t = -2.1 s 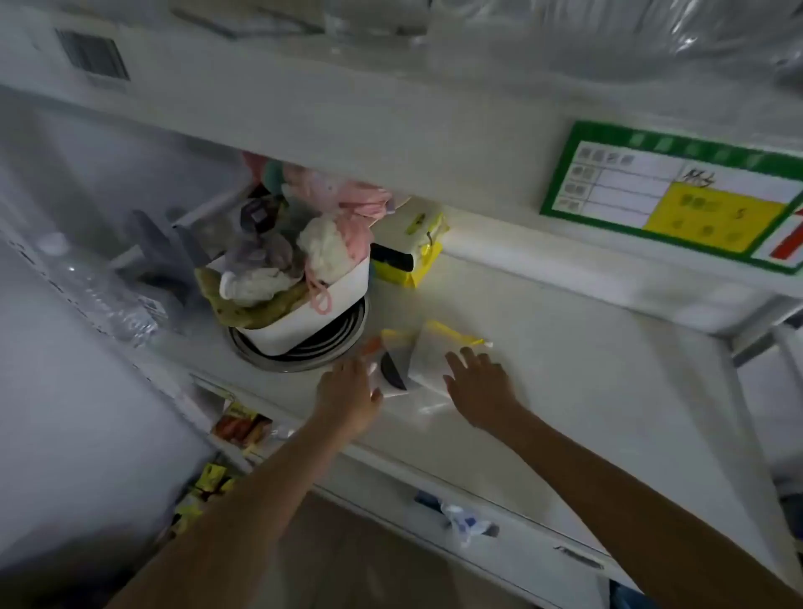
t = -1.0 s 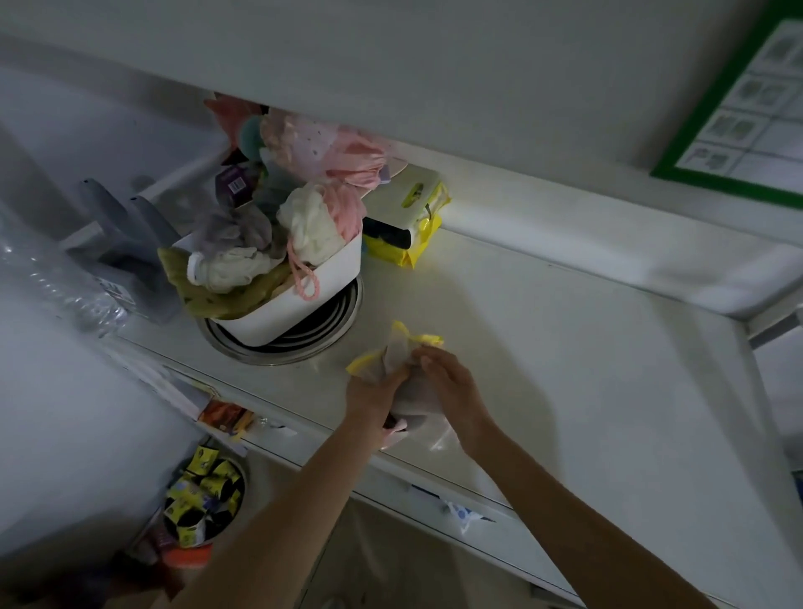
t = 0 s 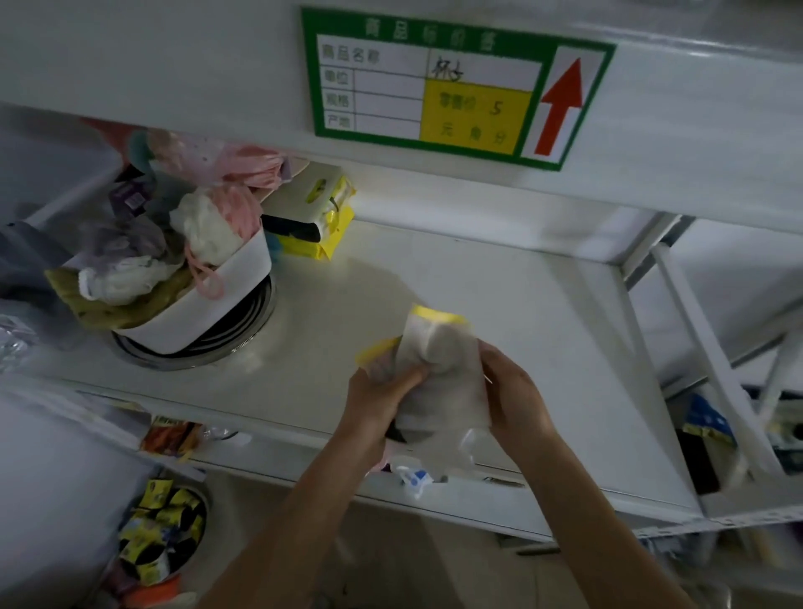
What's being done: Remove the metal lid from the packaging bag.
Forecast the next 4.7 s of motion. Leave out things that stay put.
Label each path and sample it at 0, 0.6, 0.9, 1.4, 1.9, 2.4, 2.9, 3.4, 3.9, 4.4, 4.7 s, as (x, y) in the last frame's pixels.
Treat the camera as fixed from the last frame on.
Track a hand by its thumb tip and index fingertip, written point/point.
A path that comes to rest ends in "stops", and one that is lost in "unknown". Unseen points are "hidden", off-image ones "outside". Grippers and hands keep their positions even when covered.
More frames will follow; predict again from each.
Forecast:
large round metal lid: (412, 418) (413, 420) (377, 414) (341, 417) (360, 410) (390, 417) (394, 412) (394, 404) (400, 401) (401, 380) (398, 380)
translucent bag with yellow trim: (442, 370) (449, 373) (412, 368) (370, 376) (386, 369) (409, 376) (413, 378) (407, 369) (402, 363) (389, 338) (385, 330)
translucent bag with yellow trim: (383, 365) (387, 369) (349, 368) (311, 370) (331, 364) (355, 373) (353, 377) (352, 375) (350, 371) (344, 366) (340, 363)
left hand: (425, 372)/(413, 359) (440, 377)/(420, 360) (396, 377)/(376, 363) (362, 378)/(344, 366) (376, 369)/(363, 356) (397, 370)/(385, 364) (388, 368)/(377, 364) (382, 362)/(371, 357) (378, 359)/(371, 354) (360, 346)/(365, 344) (357, 344)/(363, 341)
right hand: (478, 347)/(456, 348) (469, 367)/(461, 357) (460, 310)/(466, 310) (447, 300)/(453, 303) (428, 355)/(420, 356) (445, 394)/(422, 380) (462, 390)/(456, 382) (447, 404)/(431, 382) (413, 401)/(408, 396) (419, 384)/(431, 379) (416, 387)/(423, 378)

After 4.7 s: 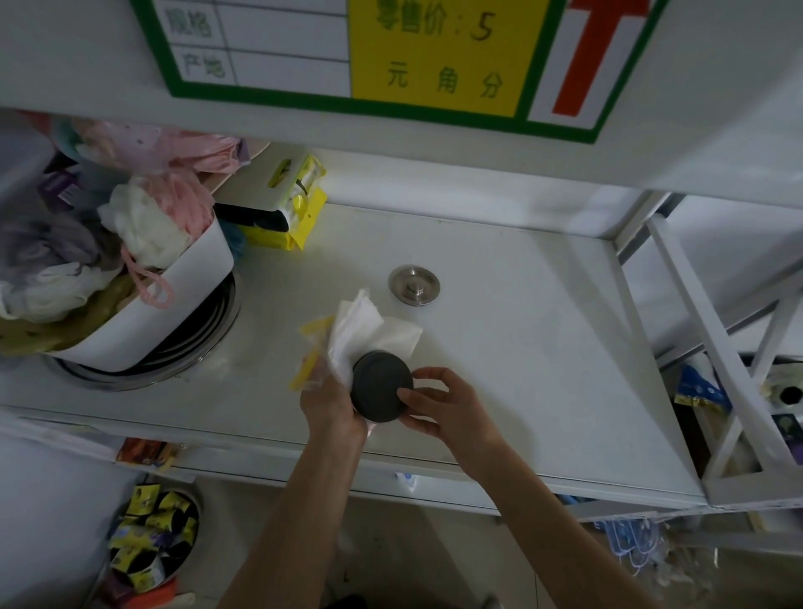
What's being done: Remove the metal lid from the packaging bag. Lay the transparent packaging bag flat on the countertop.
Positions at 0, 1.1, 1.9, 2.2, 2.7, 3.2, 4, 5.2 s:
large round metal lid: (381, 385) hidden (414, 390) (406, 392) (397, 393) (388, 394) stops
translucent bag with yellow trim: (364, 329) (361, 341) (290, 356) (296, 360) (436, 356) (517, 364) (483, 311) (492, 311)
translucent bag with yellow trim: (316, 369) (305, 354) (237, 374) (242, 377) (384, 358) (452, 362) (430, 383) (558, 317)
left hand: (333, 347)/(341, 342) (350, 357)/(347, 339) (268, 362)/(272, 359) (278, 368)/(281, 356) (418, 364)/(406, 342) (482, 359)/(475, 357) (436, 364)/(442, 362) (495, 380)/(479, 372)
right hand: (401, 393)/(409, 380) (405, 362)/(395, 371) (434, 394)/(437, 385) (424, 389)/(428, 381) (489, 339)/(448, 367) (541, 362)/(534, 365) (499, 305)/(520, 292) (585, 309)/(598, 278)

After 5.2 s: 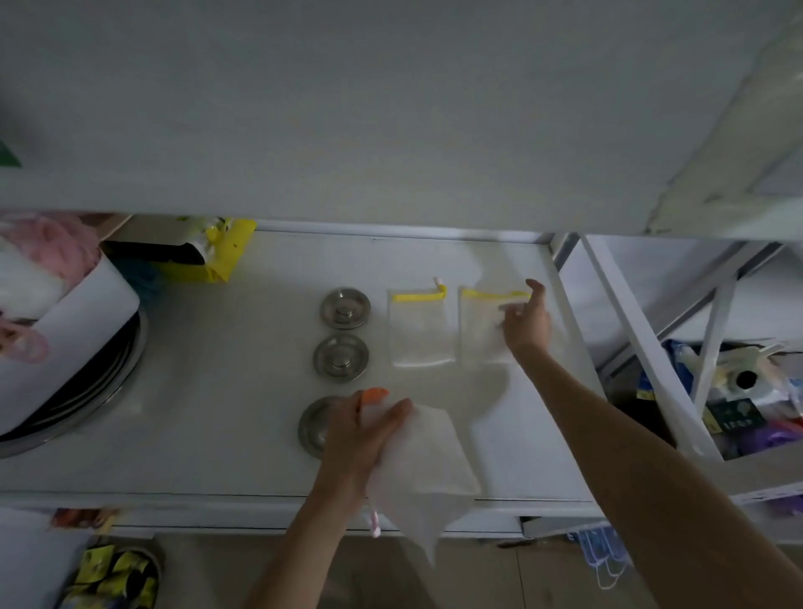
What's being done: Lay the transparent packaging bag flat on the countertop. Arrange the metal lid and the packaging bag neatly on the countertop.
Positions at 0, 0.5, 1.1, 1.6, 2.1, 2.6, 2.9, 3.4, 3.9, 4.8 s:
translucent bag with pink trim: (424, 471) (412, 467) (419, 418) (438, 432) (433, 408) (423, 421) (417, 418) stops
translucent bag with orange trim: (404, 450) (391, 446) (389, 440) (339, 429) (336, 423) (336, 436) (350, 436) (469, 502) (514, 444) (497, 426)
left hand: (410, 403)/(394, 396) (385, 394)/(380, 396) (364, 381)/(377, 391) (289, 371)/(299, 379) (284, 364)/(291, 372) (285, 373)/(291, 382) (309, 367)/(319, 376) (468, 427)/(465, 426) (481, 404)/(479, 383) (368, 397)/(357, 360)
right hand: (517, 317)/(526, 284) (497, 317)/(507, 314) (441, 388)/(449, 406) (453, 460)/(446, 464) (442, 446)/(423, 417) (415, 482)/(407, 448) (403, 475)/(410, 432) (487, 415)/(463, 428) (535, 391)/(531, 397) (341, 335)/(338, 324)

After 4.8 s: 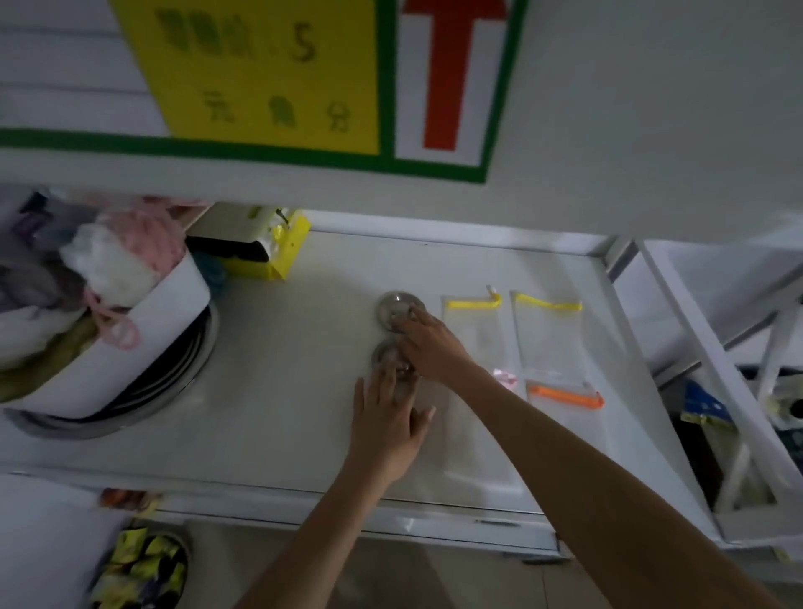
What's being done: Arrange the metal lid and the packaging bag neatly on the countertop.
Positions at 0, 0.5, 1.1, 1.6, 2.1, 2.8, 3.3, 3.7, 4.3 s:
large round metal lid: hidden hidden hidden hidden (398, 423) (390, 425) (387, 416) stops
left hand: (430, 404)/(415, 365) (433, 407)/(414, 387) (427, 394)/(409, 382) (428, 401)/(411, 375) (431, 441)/(406, 408) (439, 500)/(411, 448) (434, 478)/(407, 435) (430, 469)/(404, 432) (549, 558)/(522, 483)
right hand: (399, 339)/(393, 328) (391, 337)/(391, 318) (390, 333)/(388, 316) (393, 327)/(391, 308) (392, 365)/(387, 341) (392, 387)/(387, 358) (396, 379)/(388, 359) (394, 380)/(386, 358) (453, 367)/(455, 337)

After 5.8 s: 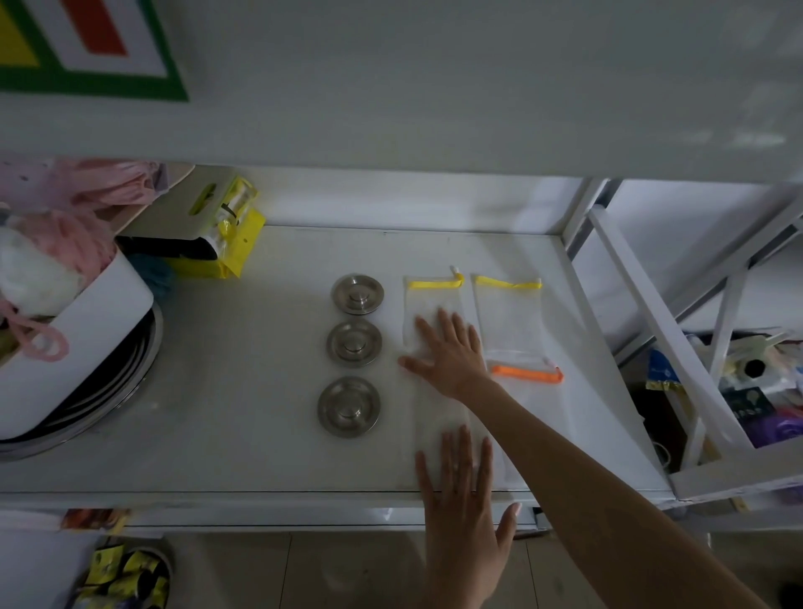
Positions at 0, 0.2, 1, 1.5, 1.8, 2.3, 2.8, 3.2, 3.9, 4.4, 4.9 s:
translucent bag with pink trim: (440, 414) (440, 414) (440, 414) (440, 414) (440, 414) (441, 408) (449, 407) stops
translucent bag with orange trim: (534, 414) (534, 414) (534, 414) (534, 426) stops
left hand: (516, 506)/(481, 449) (527, 507)/(495, 444) (589, 516)/(549, 454) (583, 518)/(546, 457) (585, 519)/(547, 460) (512, 435)/(470, 397) (483, 425)/(445, 410) (477, 364)/(442, 344) (454, 389)/(428, 363) (458, 389)/(430, 365) (460, 384)/(432, 355)
right hand: (403, 358)/(422, 314) (420, 342)/(435, 308) (505, 341)/(509, 320) (586, 382)/(555, 371) (576, 382)/(555, 365) (475, 368)/(456, 357) (492, 350)/(492, 352) (474, 309)/(468, 289) (462, 290)/(468, 279) (461, 308)/(457, 296) (470, 312)/(471, 292)

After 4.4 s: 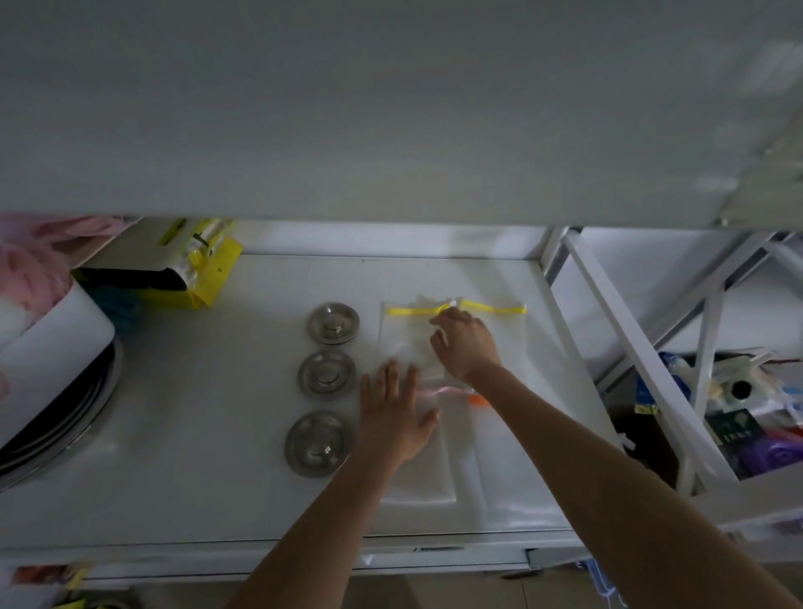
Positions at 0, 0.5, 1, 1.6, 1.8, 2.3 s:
left hand: (436, 421)/(409, 395) (437, 415)/(409, 385) (500, 418)/(477, 350) (507, 414)/(479, 348) (507, 417)/(479, 349) (509, 437)/(481, 398)
right hand: (437, 336)/(434, 323) (447, 339)/(448, 319) (522, 332)/(516, 309) (546, 335)/(536, 322) (537, 340)/(521, 321) (521, 348)/(516, 327)

